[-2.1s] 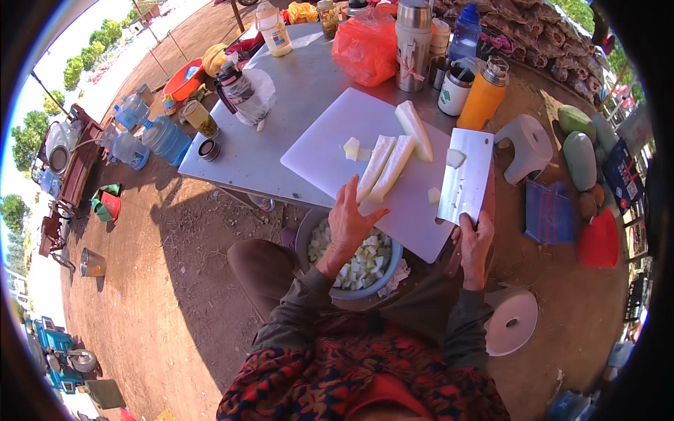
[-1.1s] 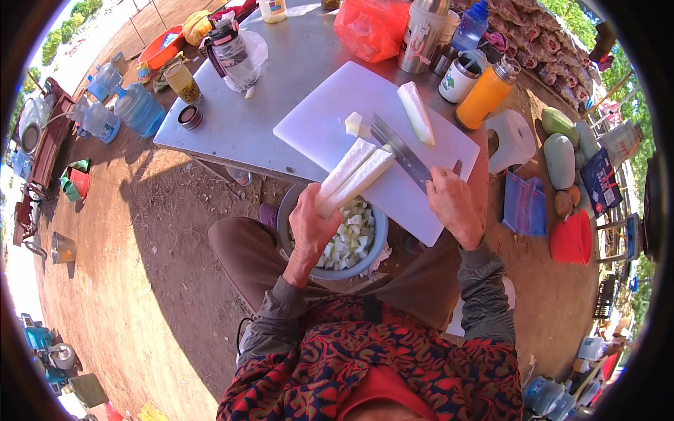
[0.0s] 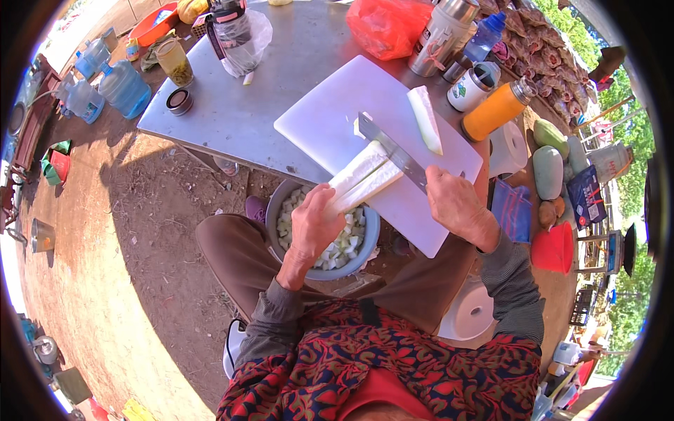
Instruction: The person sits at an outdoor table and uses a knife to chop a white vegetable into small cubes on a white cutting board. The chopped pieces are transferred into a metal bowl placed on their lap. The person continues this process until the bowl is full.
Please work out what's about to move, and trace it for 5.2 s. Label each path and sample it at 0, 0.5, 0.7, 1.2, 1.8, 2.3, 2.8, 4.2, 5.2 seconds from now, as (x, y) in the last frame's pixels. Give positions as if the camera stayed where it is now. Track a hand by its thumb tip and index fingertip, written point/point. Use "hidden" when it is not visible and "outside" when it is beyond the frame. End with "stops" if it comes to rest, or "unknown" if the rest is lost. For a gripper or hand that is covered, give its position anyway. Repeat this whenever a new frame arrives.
steel cleaver: (395, 154) (392, 135) (390, 152) (392, 134) (386, 126) (390, 145) (394, 131) (393, 146) (395, 133)
pair of white vegetable strips: (361, 180) (359, 177) (360, 180) (356, 176) (358, 177) (362, 177) (361, 173) (369, 173) (370, 166)
left hand: (339, 212)/(332, 190) (336, 209)/(329, 186) (339, 212)/(331, 188) (337, 207)/(330, 183) (336, 205)/(330, 184) (345, 204)/(340, 180) (344, 200)/(337, 176) (354, 195)/(350, 173) (357, 187)/(351, 169)
right hand: (429, 187)/(434, 181) (424, 170)/(429, 166) (426, 183)/(431, 177) (421, 168)/(427, 164) (405, 159)/(410, 157) (420, 177)/(427, 171) (420, 167)/(427, 163) (421, 180)/(425, 168) (421, 167)/(429, 165)

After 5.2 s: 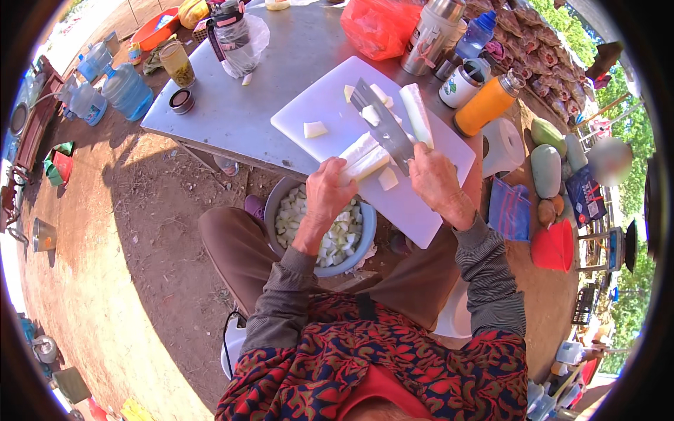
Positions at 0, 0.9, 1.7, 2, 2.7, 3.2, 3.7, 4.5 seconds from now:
steel cleaver: (384, 127) (382, 129) (382, 126) (369, 130) (374, 139) (370, 116) (368, 137) (365, 135)
left hand: (349, 180)/(343, 163) (348, 176)/(343, 160) (349, 175)/(343, 158) (351, 179)/(346, 161) (355, 179)/(346, 160) (348, 175)/(339, 158) (354, 172)/(345, 155) (358, 168)/(350, 154)
right hand: (410, 160)/(418, 158) (410, 159)/(418, 158) (407, 155)/(415, 152) (393, 158)/(398, 153) (402, 170)/(408, 161) (389, 141)/(391, 140) (394, 171)/(401, 161) (396, 172)/(400, 161)

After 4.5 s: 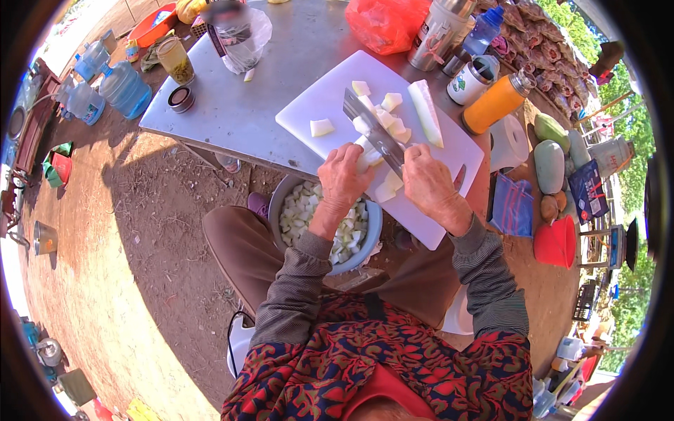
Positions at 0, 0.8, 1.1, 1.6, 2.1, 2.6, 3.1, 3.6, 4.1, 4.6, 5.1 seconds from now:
steel cleaver: (376, 133) (388, 120) (388, 129) (381, 137) (374, 139) (375, 134) (375, 144) (376, 116) (366, 140) (373, 138) (365, 128)
left hand: (367, 166)/(360, 152) (372, 163)/(365, 149) (370, 164)/(365, 150) (370, 162)/(371, 157) (373, 164)/(375, 156) (373, 163)/(373, 158) (375, 165)/(374, 159) (370, 169)/(366, 158) (366, 173)/(364, 161) (371, 167)/(368, 159) (373, 167)/(372, 157)
right hand: (408, 171)/(411, 160) (413, 157)/(419, 151) (417, 164)/(422, 160) (419, 178)/(421, 171) (411, 177)/(412, 169) (415, 171)/(415, 163) (414, 183)/(414, 173) (400, 148)/(405, 144) (403, 180)/(401, 170) (414, 176)/(414, 169) (395, 159)/(397, 151)

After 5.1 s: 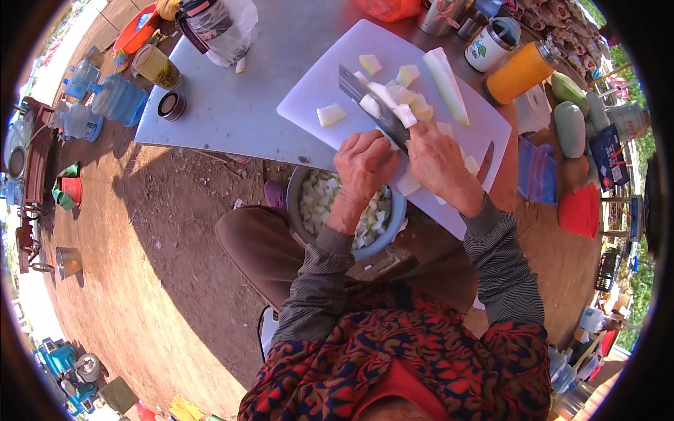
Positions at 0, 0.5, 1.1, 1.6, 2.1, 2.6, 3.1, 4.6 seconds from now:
steel cleaver: (377, 109) (381, 131) (387, 101) (362, 117) (438, 92) (499, 164) (457, 179) (372, 258)
pair of white vegetable strips: (388, 143) (376, 135) (382, 144) (362, 134) hidden hidden hidden hidden
pile of white vegetable cubes: (411, 103) (411, 103) (411, 103) (411, 103) (411, 103) (424, 142) (426, 167) (385, 225)
left hand: (391, 153)/(389, 143) (388, 156)/(385, 148) (379, 155)/(379, 148) (379, 156)/(384, 153) (357, 122)/(340, 101) (416, 89)/(398, 70) (413, 136)/(408, 115) (380, 242)/(392, 227)
right hand: (415, 143)/(416, 134) (429, 170)/(430, 162) (417, 134)/(421, 131) (405, 150)/(407, 143) (461, 142)/(465, 143) (512, 207)/(517, 207) (471, 226)/(474, 222) (407, 263)/(415, 265)

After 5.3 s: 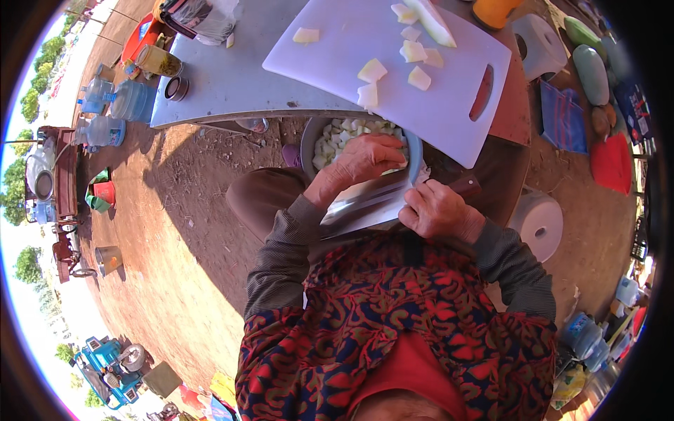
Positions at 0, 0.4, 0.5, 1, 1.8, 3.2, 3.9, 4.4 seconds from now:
steel cleaver: (371, 205) (413, 170) (438, 118) (526, 84) (508, 73) (502, 68) (418, 61) (399, 41)
single white vegetable strip: (431, 18) (431, 18) (431, 18) (431, 18) (431, 18) (379, 76) (363, 89) (363, 85)
left hand: (395, 166)/(399, 159) (313, 47)/(297, 36) (321, 35)/(300, 27) (427, 47)/(405, 16) (391, 125)/(389, 106) (349, 116)/(366, 92) (390, 75)/(396, 68) (391, 80)/(396, 73)
right hand: (415, 212)/(422, 211) (449, 183)/(463, 187) (467, 164)/(478, 169) (517, 110)/(517, 105) (501, 101)/(502, 107) (498, 101)/(499, 103) (474, 97)/(470, 88) (441, 66)/(442, 62)

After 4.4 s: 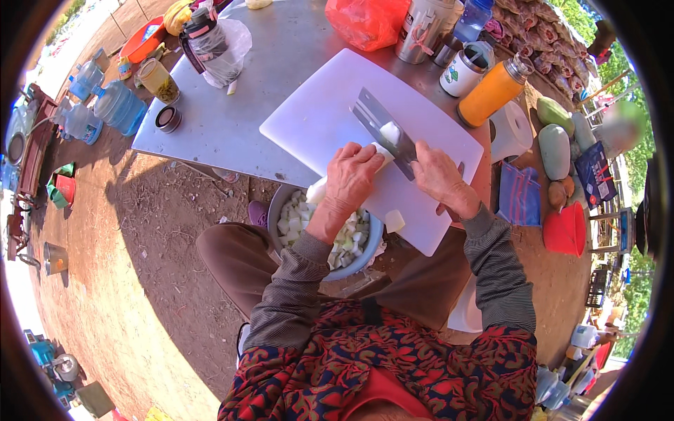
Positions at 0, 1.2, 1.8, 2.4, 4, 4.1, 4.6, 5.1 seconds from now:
steel cleaver: (386, 133) (385, 139) (375, 156) (368, 155) (364, 158) (359, 146) (371, 157) (361, 149)
single white vegetable strip: (348, 173) (344, 175) (335, 181) (337, 181) (347, 172) (351, 173) (356, 166) (352, 165)
left hand: (372, 170)/(379, 164) (364, 172)/(370, 169) (360, 175)/(364, 171) (361, 176)/(365, 173) (351, 178)/(353, 172) (348, 184)/(351, 174) (349, 176)/(355, 168) (349, 176)/(352, 171)
right hand: (419, 162)/(420, 158) (423, 170)/(422, 165) (424, 187)/(423, 182) (407, 184)/(408, 178) (404, 187)/(406, 181) (395, 174)/(396, 169) (422, 190)/(418, 180) (410, 180)/(411, 176)

